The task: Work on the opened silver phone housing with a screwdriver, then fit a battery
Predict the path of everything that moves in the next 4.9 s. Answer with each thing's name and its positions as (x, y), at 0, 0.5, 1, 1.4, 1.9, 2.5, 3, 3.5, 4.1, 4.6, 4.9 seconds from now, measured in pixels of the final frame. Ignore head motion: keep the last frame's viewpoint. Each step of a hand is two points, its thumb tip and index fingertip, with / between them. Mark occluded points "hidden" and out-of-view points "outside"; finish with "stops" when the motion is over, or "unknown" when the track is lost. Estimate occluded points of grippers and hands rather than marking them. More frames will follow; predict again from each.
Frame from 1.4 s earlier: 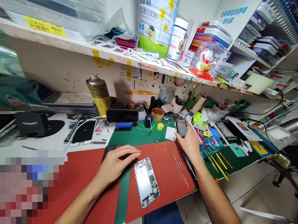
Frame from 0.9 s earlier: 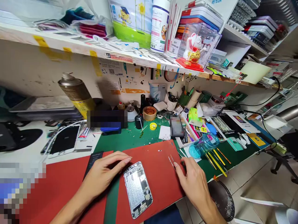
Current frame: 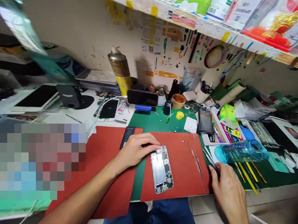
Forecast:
silver precision screwdriver with red cap: (211, 162) (209, 160) (202, 165) (178, 141) (182, 149) (174, 146) (173, 147) (173, 147) (173, 147) (150, 147) (144, 147)
left hand: (160, 145)/(161, 148) (158, 144)/(159, 146) (159, 145)/(161, 148) (159, 145)/(159, 146) (161, 151)/(163, 152) (162, 150)/(164, 153) (163, 150)/(165, 153) (163, 151)/(164, 153) (140, 129)/(144, 135) (163, 196)/(161, 171) (164, 201)/(160, 172)
right hand: (212, 168)/(216, 165) (211, 168)/(214, 167) (202, 165)/(207, 162) (182, 139)/(191, 134) (184, 153)/(201, 147) (178, 154)/(190, 145) (177, 153)/(189, 144) (176, 153)/(188, 144) (177, 149)/(189, 141) (164, 147)/(170, 133) (160, 147)/(162, 136)

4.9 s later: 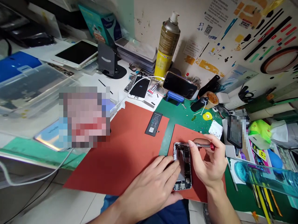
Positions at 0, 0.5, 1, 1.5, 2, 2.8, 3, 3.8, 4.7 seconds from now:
silver precision screwdriver with red cap: (199, 145) (196, 145) (195, 144) (192, 145) (189, 143) (189, 143) (187, 142) (190, 143) (224, 143)
left hand: (180, 197)/(182, 168) (181, 193)/(182, 167) (180, 193)/(182, 167) (183, 193)/(181, 167) (182, 191)/(180, 170) (181, 190)/(181, 167) (182, 190)/(180, 168) (181, 192)/(181, 168) (181, 185)/(184, 168)
right hand: (191, 144)/(203, 135) (190, 144)/(200, 134) (189, 143)/(198, 134) (187, 146)/(191, 134) (185, 143)/(185, 132) (186, 141)/(186, 142) (188, 140)/(184, 140) (183, 141)/(185, 142) (221, 140)/(228, 139)

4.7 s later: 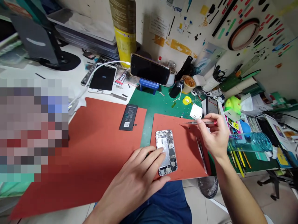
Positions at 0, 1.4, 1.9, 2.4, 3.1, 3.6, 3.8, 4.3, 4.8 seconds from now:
silver precision screwdriver with red cap: (202, 123) (179, 153) (183, 162) (183, 163) (183, 163) (177, 134) (173, 132) (172, 132) (164, 131)
right hand: (198, 120)/(204, 118) (184, 144)/(182, 147) (183, 159)/(190, 156) (181, 160)/(188, 157) (181, 161)/(188, 156) (176, 132)/(179, 130) (171, 131)/(174, 130) (169, 131)/(172, 129) (160, 131)/(160, 128)

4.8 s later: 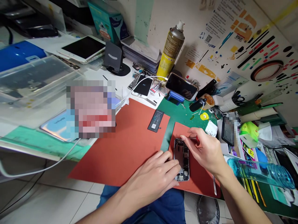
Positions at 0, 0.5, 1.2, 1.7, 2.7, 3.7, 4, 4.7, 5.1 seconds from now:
silver precision screwdriver with red cap: (189, 138) (189, 137) (233, 142) (214, 142) (196, 164) (197, 165) (199, 166) (195, 143) (193, 142)
left hand: (176, 182)/(176, 174) (176, 182)/(176, 175) (180, 178)/(182, 175) (176, 169)/(180, 170) (173, 165)/(174, 169) (171, 164)/(175, 169) (174, 167)/(175, 167) (178, 182)/(179, 172) (176, 182)/(179, 172)
right hand: (185, 138)/(186, 135) (186, 135)/(185, 136) (231, 139)/(240, 137) (213, 140)/(216, 139) (199, 163)/(203, 157) (198, 166)/(202, 159) (199, 167)/(204, 159) (194, 144)/(194, 139) (193, 144)/(193, 138)

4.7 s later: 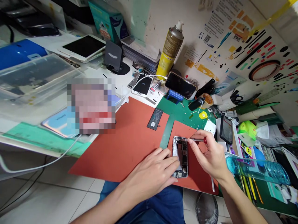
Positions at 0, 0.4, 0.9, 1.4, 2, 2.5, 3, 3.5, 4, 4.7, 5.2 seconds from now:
silver precision screwdriver with red cap: (193, 140) (192, 139) (187, 137) (188, 138) (189, 137) (188, 138) (188, 137) (189, 136) (189, 135) stops
right hand: (192, 141)/(193, 137) (191, 141)/(191, 136) (186, 135)/(186, 137) (187, 135)/(186, 136) (187, 135)/(188, 137) (186, 134)/(188, 139) (186, 135)/(188, 139) (188, 133)/(190, 134) (187, 134)/(190, 136) (186, 138)/(185, 139) (185, 137)/(185, 137)

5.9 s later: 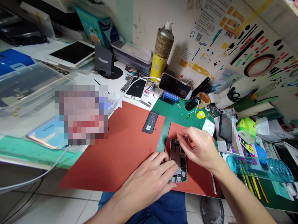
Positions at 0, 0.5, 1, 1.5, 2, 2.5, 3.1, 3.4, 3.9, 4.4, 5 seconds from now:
right hand: (181, 136)/(182, 141) (182, 135)/(184, 139) (183, 135)/(186, 139) (182, 135)/(186, 139) (178, 139)/(181, 138) (180, 139)/(178, 139) (178, 138)/(180, 138) (181, 142)/(177, 145) (178, 135)/(181, 138) stops

